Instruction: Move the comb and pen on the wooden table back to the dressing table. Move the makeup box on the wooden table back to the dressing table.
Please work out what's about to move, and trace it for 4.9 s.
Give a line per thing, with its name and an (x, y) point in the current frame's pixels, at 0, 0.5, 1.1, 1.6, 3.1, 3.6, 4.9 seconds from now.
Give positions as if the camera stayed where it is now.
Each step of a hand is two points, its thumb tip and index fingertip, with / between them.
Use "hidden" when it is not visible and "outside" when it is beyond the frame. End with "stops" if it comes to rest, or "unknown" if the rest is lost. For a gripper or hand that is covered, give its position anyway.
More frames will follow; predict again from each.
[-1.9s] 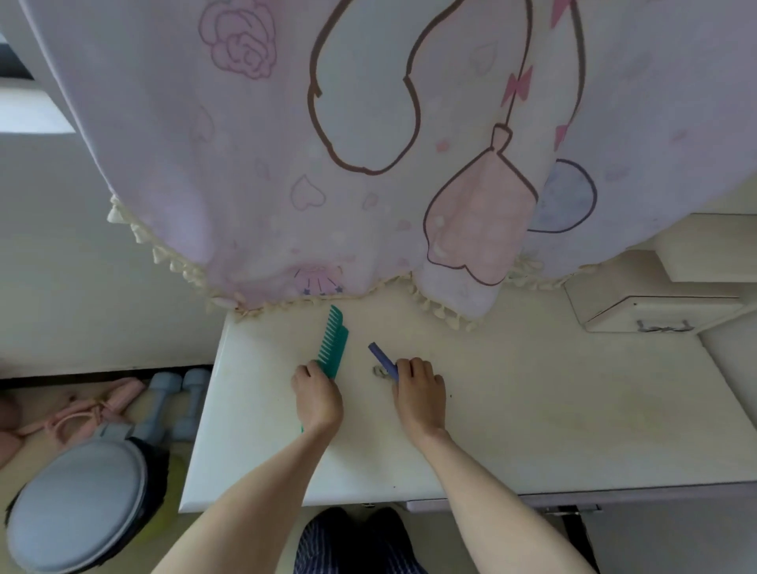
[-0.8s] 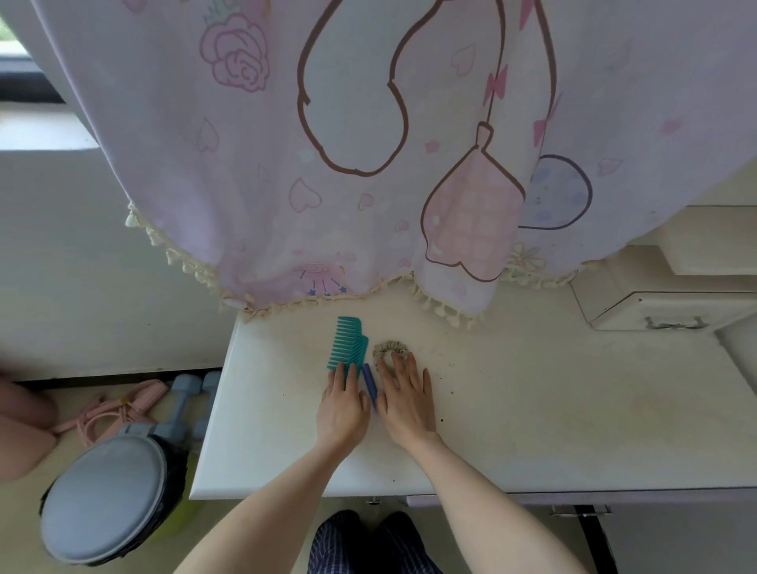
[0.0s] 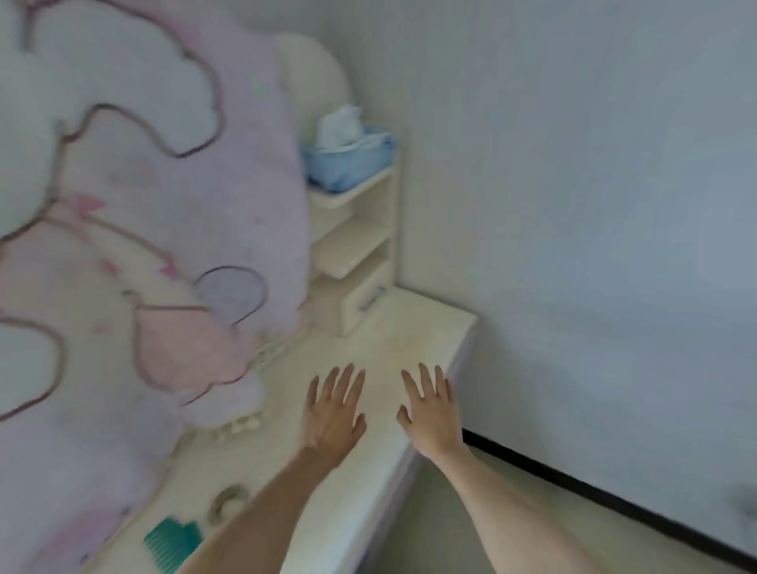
silver makeup box: hidden outside outside outside outside outside (650, 506)
small pink makeup compact: hidden outside outside outside outside outside (632, 418)
left hand: (359, 430)/(356, 386) outside unknown
right hand: (400, 428)/(406, 390) outside unknown

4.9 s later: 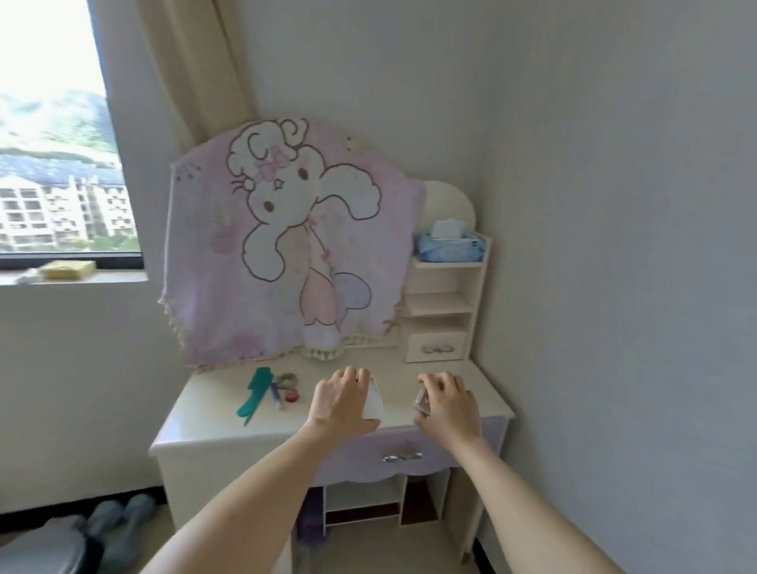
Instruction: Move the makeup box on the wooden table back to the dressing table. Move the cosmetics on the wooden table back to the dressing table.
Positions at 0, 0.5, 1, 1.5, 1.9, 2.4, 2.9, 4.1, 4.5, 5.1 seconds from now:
silver makeup box: (368, 400) (324, 357) (322, 367) (322, 386) stops
small pink makeup compact: (422, 400) (356, 352) (344, 371) (345, 385) stops
left hand: (380, 415)/(364, 375) (337, 364)/(319, 342) (329, 373)/(319, 355) (336, 397)/(333, 376) (337, 405)/(335, 385) (353, 384)/(355, 370) (454, 361)/(471, 340) unknown
right hand: (421, 409)/(420, 378) (354, 355)/(350, 337) (339, 376)/(339, 358) (339, 393)/(343, 376) (340, 389)/(344, 385) (364, 388)/(367, 369) (461, 369)/(480, 374) unknown

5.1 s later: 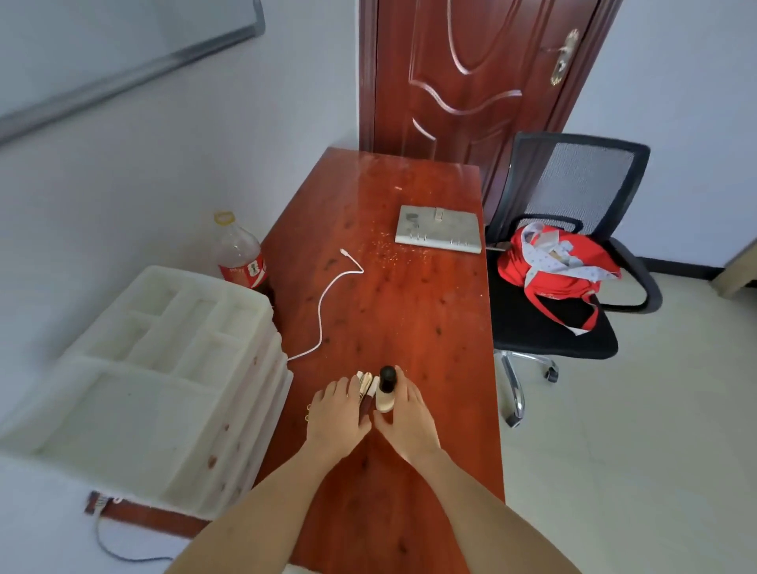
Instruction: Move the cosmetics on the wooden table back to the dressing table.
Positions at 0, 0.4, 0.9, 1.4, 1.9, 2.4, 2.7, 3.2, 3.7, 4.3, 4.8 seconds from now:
bunch of slim cosmetic sticks: (367, 386) (373, 385) (381, 389) (379, 370) (349, 374) outside hidden hidden hidden hidden hidden
foundation bottle with black cap: (386, 389) (389, 391) (396, 401) (405, 382) (385, 374) outside hidden hidden hidden hidden hidden
left hand: (369, 410)/(357, 375) (373, 401)/(360, 372) (366, 394)/(367, 387) (373, 384)/(368, 363) (346, 394)/(330, 376) outside unknown
right hand: (374, 409)/(395, 367) (378, 405)/(390, 379) (383, 409)/(395, 394) (390, 401)/(397, 385) (373, 395)/(386, 389) outside unknown

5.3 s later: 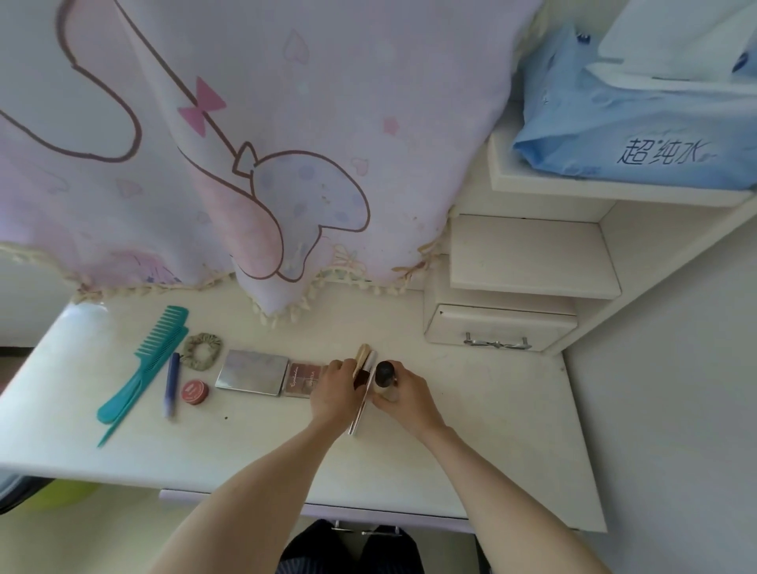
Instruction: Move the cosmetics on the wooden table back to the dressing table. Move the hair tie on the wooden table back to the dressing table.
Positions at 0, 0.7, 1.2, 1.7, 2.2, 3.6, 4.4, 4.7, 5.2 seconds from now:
bunch of slim cosmetic sticks: (362, 379) (341, 387) stops
foundation bottle with black cap: (384, 379) (366, 378) stops
left hand: (361, 378)/(354, 368) (333, 427)/(331, 388) (363, 361)/(374, 320) outside unknown
right hand: (366, 393)/(378, 371) (388, 409)/(396, 364) (435, 414)/(477, 383) outside unknown

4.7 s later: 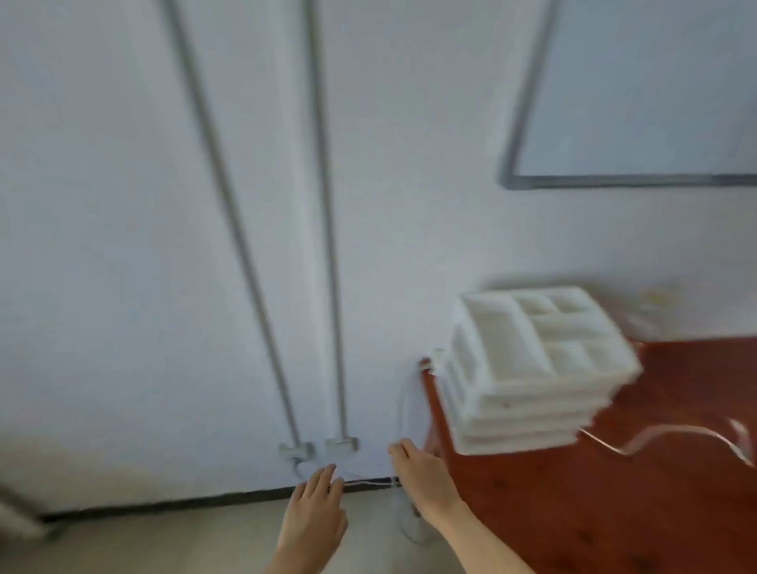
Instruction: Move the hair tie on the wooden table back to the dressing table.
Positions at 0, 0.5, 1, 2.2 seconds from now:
left hand: (332, 525)/(333, 512) outside outside outside
right hand: (402, 491)/(394, 468) outside outside outside

